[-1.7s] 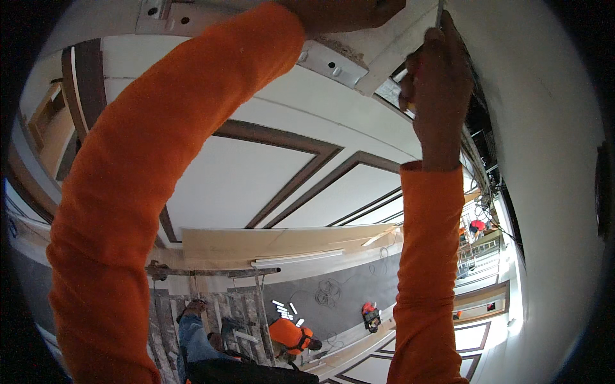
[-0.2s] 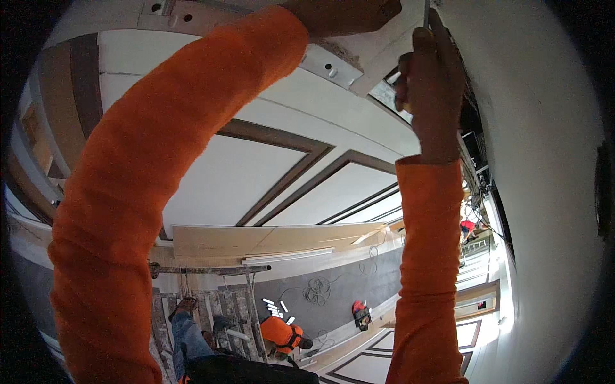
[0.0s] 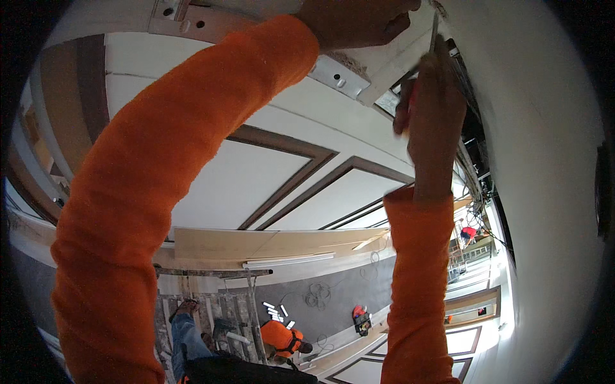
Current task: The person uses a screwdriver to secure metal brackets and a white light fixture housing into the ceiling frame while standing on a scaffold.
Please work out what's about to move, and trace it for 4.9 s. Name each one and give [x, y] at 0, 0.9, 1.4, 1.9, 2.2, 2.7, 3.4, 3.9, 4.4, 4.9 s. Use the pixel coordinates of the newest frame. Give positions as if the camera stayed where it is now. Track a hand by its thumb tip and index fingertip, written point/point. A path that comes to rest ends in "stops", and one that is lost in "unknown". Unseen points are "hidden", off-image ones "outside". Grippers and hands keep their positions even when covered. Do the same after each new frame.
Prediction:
red and yellow screwdriver: [428, 61] [419, 142] [277, 380] [226, 383] [236, 351] [232, 339] [284, 301] [338, 246] [306, 250] [268, 249]
short metal channel bracket with black screw: [238, 338] [238, 338] [238, 338] [238, 338] [238, 338] [234, 337] [278, 286] [328, 149] [369, 1] [315, 68]
right hand: [424, 58]/[413, 52] [415, 143]/[415, 119] [275, 382]/[280, 375] [228, 382]/outside [234, 345]/[236, 352] [233, 335]/[230, 341] [273, 292]/[279, 287] [322, 221]/[329, 225] [297, 236]/[294, 241] [257, 237]/[255, 247]

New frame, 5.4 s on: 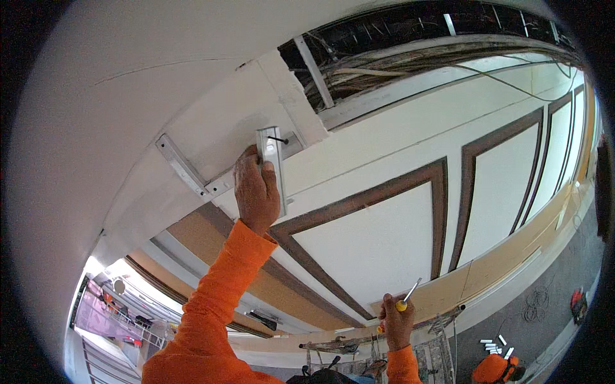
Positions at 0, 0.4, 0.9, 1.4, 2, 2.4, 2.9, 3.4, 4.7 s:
red and yellow screwdriver: [402, 305] [407, 308] [402, 317] [400, 321] [396, 320] [389, 319] [385, 315] [378, 315] [369, 296]
short metal channel bracket with black screw: [273, 171] [303, 153] [248, 114] [252, 113] [264, 110] [254, 107] [256, 106] [257, 106] [256, 112]
left hand: [275, 162]/[265, 145] [285, 150]/[285, 133] [237, 108]/[239, 112] [236, 109]/[239, 107] [251, 86]/[252, 90] [252, 80]/[240, 82] [267, 87]/[229, 94] [262, 85]/[234, 87] [259, 76]/[227, 87]
right hand: [387, 296]/[390, 306] [394, 298]/[397, 308] [391, 307]/[393, 315] [387, 312]/[390, 322] [383, 311]/[384, 320] [378, 310]/[380, 320] [373, 307]/[374, 318] [363, 307]/[367, 316] [352, 292]/[356, 298]

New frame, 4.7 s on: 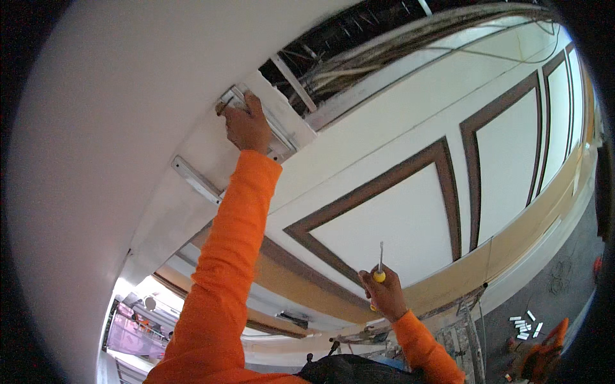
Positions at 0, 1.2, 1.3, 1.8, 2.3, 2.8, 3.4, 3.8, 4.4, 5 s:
red and yellow screwdriver: [380, 276] [386, 294] [384, 296] [388, 308] [362, 292] [300, 156] [309, 156] [304, 156] [305, 151] [305, 151]
short metal channel bracket with black screw: [258, 122] [264, 133] [248, 134] [260, 120] [265, 120] [265, 118] stops
left hand: [254, 92]/[229, 105] [269, 101]/[243, 97] [260, 104]/[230, 102] [259, 87]/[227, 99] [256, 85]/[231, 95] [257, 85]/[233, 97] [258, 109]/[251, 116] [256, 107]/[250, 113] [260, 108]/[250, 124] [266, 104]/[250, 123]
right hand: [363, 273]/[368, 279] [371, 288]/[375, 299] [370, 292]/[374, 303] [373, 301]/[376, 312] [347, 287]/[351, 294] [283, 150]/[285, 160] [287, 144]/[287, 155] stops

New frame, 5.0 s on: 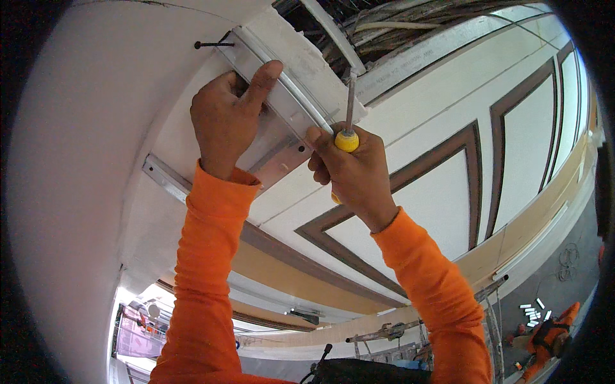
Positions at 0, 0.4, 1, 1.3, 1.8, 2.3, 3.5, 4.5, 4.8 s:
red and yellow screwdriver: [347, 141] [353, 138] [403, 175] [303, 59] [274, 57] [270, 55] [335, 49] [324, 38] [315, 40]
short metal channel bracket with black screw: [281, 84] [284, 87] [264, 135] [220, 166] [224, 157] [226, 159] [276, 184] [261, 168] [257, 161]
left hand: [280, 67]/[252, 101] [272, 62]/[260, 91] [266, 125]/[260, 138] [234, 174]/[219, 158] [246, 160]/[216, 150] [248, 160]/[216, 151] [250, 146]/[232, 152] [261, 162]/[238, 162] [267, 164]/[244, 163]
right hand: [312, 128]/[316, 151] [315, 127]/[319, 145] [391, 143]/[381, 151] [285, 52]/[293, 57] [259, 35]/[253, 54] [237, 34]/[245, 53] [246, 20]/[243, 48] [302, 28]/[310, 34] [295, 31]/[304, 37]

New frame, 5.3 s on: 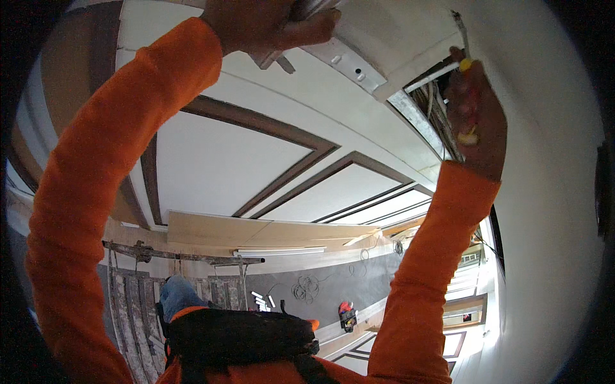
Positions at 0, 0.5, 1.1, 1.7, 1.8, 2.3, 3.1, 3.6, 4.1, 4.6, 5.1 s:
red and yellow screwdriver: [466, 67] [452, 59] [441, 67] [433, 72] [436, 77] [437, 63] [429, 66] [429, 72] [412, 139] [302, 248] [264, 273]
short metal channel bracket with black screw: [303, 13] [289, 25] [289, 29] [283, 27] [289, 29] [288, 25] [299, 16] [265, 47] [286, 53] [353, 2] [399, 149]
left hand: [320, 17]/outside [320, 16]/outside [320, 13]/outside [322, 14]/outside [321, 16]/outside [319, 18]/outside [316, 17]/outside [314, 15]/outside [348, 36]/[315, 1] [372, 40]/outside [389, 160]/[392, 123]
right hand: [478, 66]/[450, 53] [462, 52]/[446, 39] [455, 55]/[436, 44] [440, 63]/[426, 50] [434, 60]/[426, 48] [444, 46]/[429, 38] [435, 46]/[423, 46] [434, 53]/[422, 49] [410, 120]/[399, 129] [296, 243]/[292, 248] [257, 271]/[256, 273]

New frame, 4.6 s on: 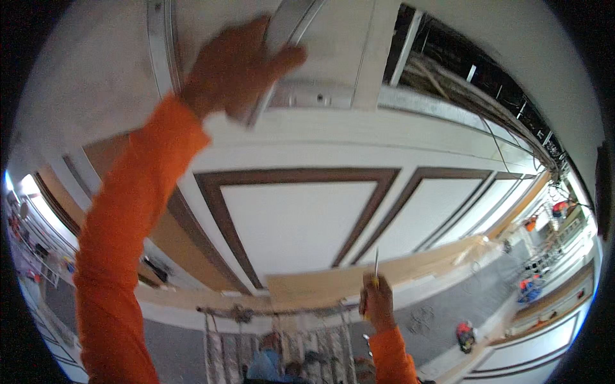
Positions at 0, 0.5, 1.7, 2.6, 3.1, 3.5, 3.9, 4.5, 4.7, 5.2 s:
red and yellow screwdriver: [376, 282] [348, 314] [317, 313] [332, 123] [323, 116] [315, 109] [321, 110] [336, 116] [334, 112] [331, 125]
short metal channel bracket with black screw: [276, 53] [406, 152] [333, 43] [331, 39] [328, 38] [325, 34] [326, 36] [337, 40] stops
left hand: [309, 71]/[287, 37] [399, 168]/[385, 129] [356, 38]/[307, 33] [353, 33]/[305, 24] [351, 35]/[298, 19] [352, 46]/[297, 31] [353, 45]/[302, 32] [344, 66]/[342, 51] [343, 62]/[342, 48] [349, 59]/[347, 45]
right hand: [367, 279]/[366, 285] [340, 313]/[340, 315] [309, 312]/[309, 315] [331, 97]/[314, 102] [321, 92]/[311, 92] [309, 87]/[304, 95] [314, 86]/[305, 99] [324, 88]/[313, 102] [327, 84]/[314, 97] [322, 93]/[309, 109]

